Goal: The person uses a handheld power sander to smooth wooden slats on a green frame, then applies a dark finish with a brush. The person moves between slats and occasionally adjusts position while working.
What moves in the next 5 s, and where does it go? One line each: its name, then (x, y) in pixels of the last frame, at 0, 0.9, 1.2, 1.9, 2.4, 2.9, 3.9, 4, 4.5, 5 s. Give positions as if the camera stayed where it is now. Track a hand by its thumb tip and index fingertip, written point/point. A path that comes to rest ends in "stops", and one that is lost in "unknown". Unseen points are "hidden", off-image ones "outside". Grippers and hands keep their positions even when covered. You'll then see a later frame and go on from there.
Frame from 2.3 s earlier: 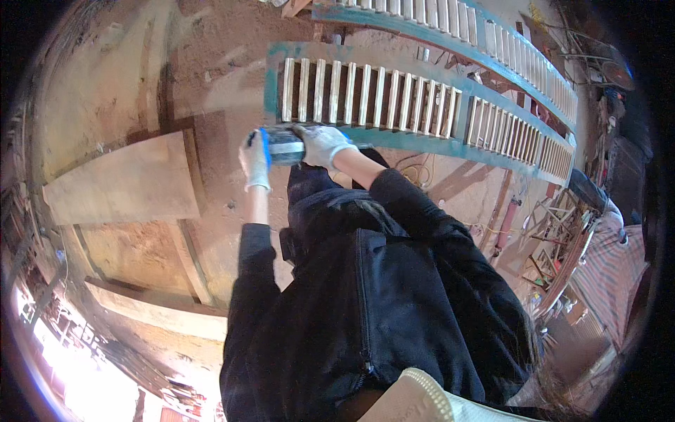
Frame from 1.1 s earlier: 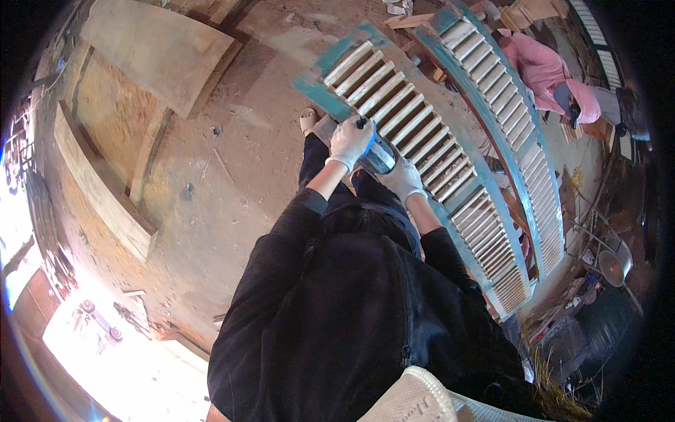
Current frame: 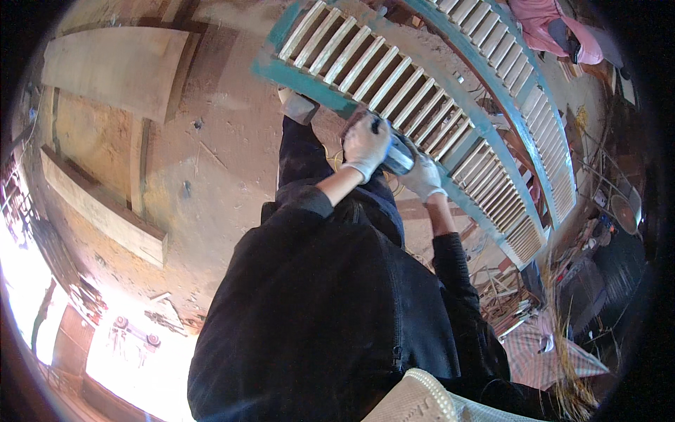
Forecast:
blue and grey power sander: (392, 151) (296, 99) (266, 61) (304, 152) (269, 69) (254, 93) (298, 112) (314, 120) (367, 157) (324, 124)
left hand: (383, 120)/(376, 122) (276, 64)/(274, 69) (262, 18)/(259, 24) (296, 121)/(291, 117) (278, 30)/(270, 32) (264, 55)/(261, 55) (286, 79)/(290, 85) (302, 90)/(304, 94) (376, 132)/(366, 127) (334, 92)/(336, 94)
right hand: (394, 170)/(404, 135) (302, 114)/(317, 86) (253, 79)/(282, 58) (291, 174)/(318, 150) (252, 83)/(280, 72) (246, 116)/(272, 97) (324, 132)/(331, 117) (345, 143)/(348, 134) (385, 183)/(395, 160) (336, 157)/(355, 126)

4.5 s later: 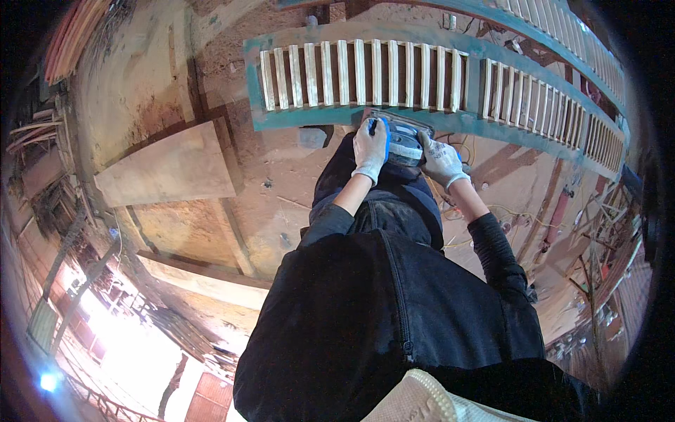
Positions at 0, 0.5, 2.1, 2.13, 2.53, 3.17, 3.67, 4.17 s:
blue and grey power sander: (401, 142) (344, 136) (475, 145) (470, 144) (456, 132) (482, 137) (502, 141) (502, 141)
left hand: (379, 119)/(374, 119) (325, 108)/(331, 108) (508, 198)/(494, 191) (506, 193)/(492, 187) (482, 147)/(471, 146) (449, 129)/(444, 128) (469, 130)/(464, 127) (478, 138)/(471, 133)
right hand: (421, 159)/(418, 132) (360, 160)/(362, 125) (483, 164)/(483, 164) (479, 159)/(478, 160) (454, 119)/(452, 119) (475, 228)/(467, 221) (506, 241)/(503, 235) (524, 232)/(520, 228)

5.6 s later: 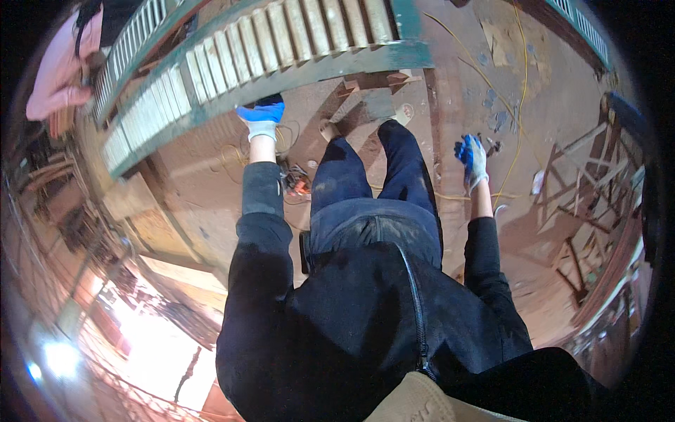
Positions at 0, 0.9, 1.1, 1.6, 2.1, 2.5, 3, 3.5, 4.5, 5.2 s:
left hand: (237, 98)/(249, 85) (373, 264)/(383, 262) (378, 264)/(387, 260) (371, 259)/(367, 255) (389, 282)/(388, 278) (395, 282)/(394, 281) (389, 278)/(388, 272) (377, 253)/(373, 248) (397, 226)/(391, 224) (397, 192)/(394, 187)
right hand: (464, 133)/(461, 134) (463, 16)/(462, 14) (464, 14)/(461, 16) outside outside outside/(460, 0) (438, 24)/(438, 23) (384, 52)/(382, 44) (379, 80)/(382, 73) (409, 68)/(412, 62)

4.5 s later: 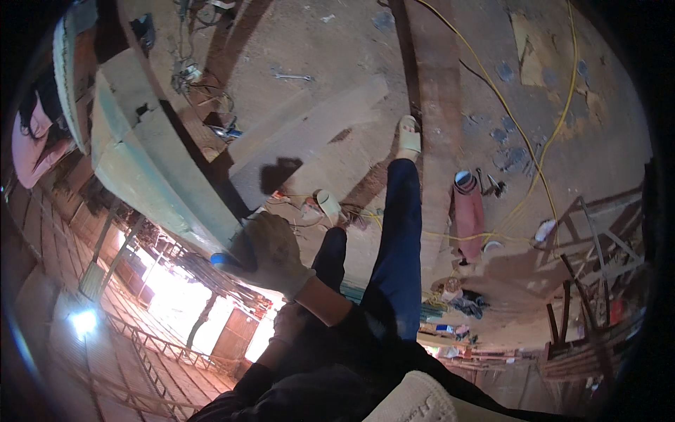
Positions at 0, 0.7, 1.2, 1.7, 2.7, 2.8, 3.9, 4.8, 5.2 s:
red drill with sanding disc: (314, 210) (314, 210) (314, 210) (314, 210) (317, 210) (306, 222) (250, 321) (208, 304) (197, 299)
left hand: (308, 315)/(306, 308) (305, 293)/(305, 285) (309, 286)/(312, 281) (314, 255)/(321, 251) (302, 251)/(315, 252) (300, 246)/(313, 246) (263, 331)/(255, 324) (205, 308)/(202, 306) (190, 297)/(188, 296)
right hand: (218, 267)/(239, 227) (295, 191)/(308, 168) (382, 170)/(377, 195) (225, 210)/(237, 208) (316, 201)/(316, 199) (307, 217)/(306, 206) (239, 273)/(237, 259) (169, 298)/(170, 294) (161, 247)/(162, 248)

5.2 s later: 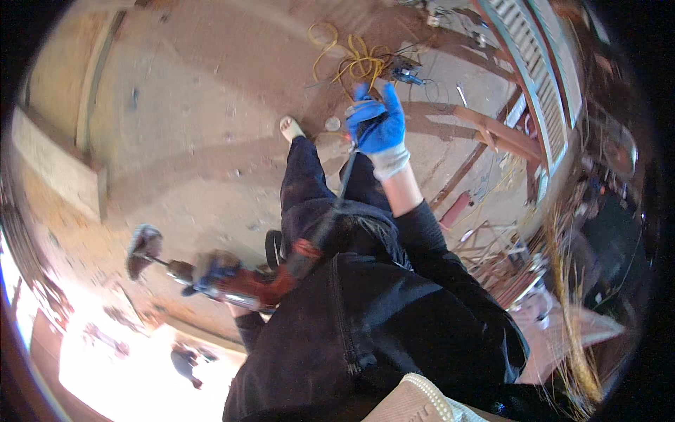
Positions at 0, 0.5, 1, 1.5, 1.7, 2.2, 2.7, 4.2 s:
red drill with sanding disc: (241, 285) (223, 187) (266, 98) outside hidden hidden hidden outside
left hand: (184, 284)/(198, 278) (165, 172)/(190, 172) (164, 59)/(211, 52) outside unknown
right hand: (389, 89)/(367, 88) (592, 207)/(600, 192) unknown

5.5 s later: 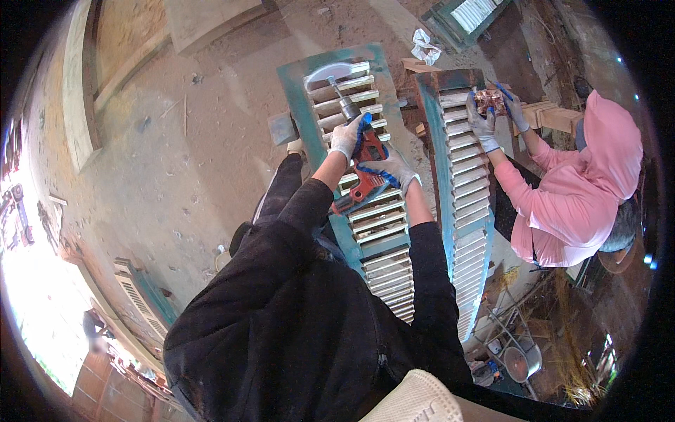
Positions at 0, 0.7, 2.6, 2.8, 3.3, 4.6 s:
red drill with sanding disc: (367, 151) (348, 157) (337, 163) (345, 157) (382, 150) (355, 160)
left hand: (365, 115)/(363, 126) (360, 121)/(347, 130) (343, 127)/(339, 132) (350, 125)/(342, 129) (387, 118)/(371, 128) (353, 115)/(347, 123)
right hand: (362, 165)/(365, 148) (339, 168)/(348, 150) (328, 174)/(347, 144) (339, 169)/(355, 143) (380, 151)/(394, 131) (357, 147)/(368, 130)

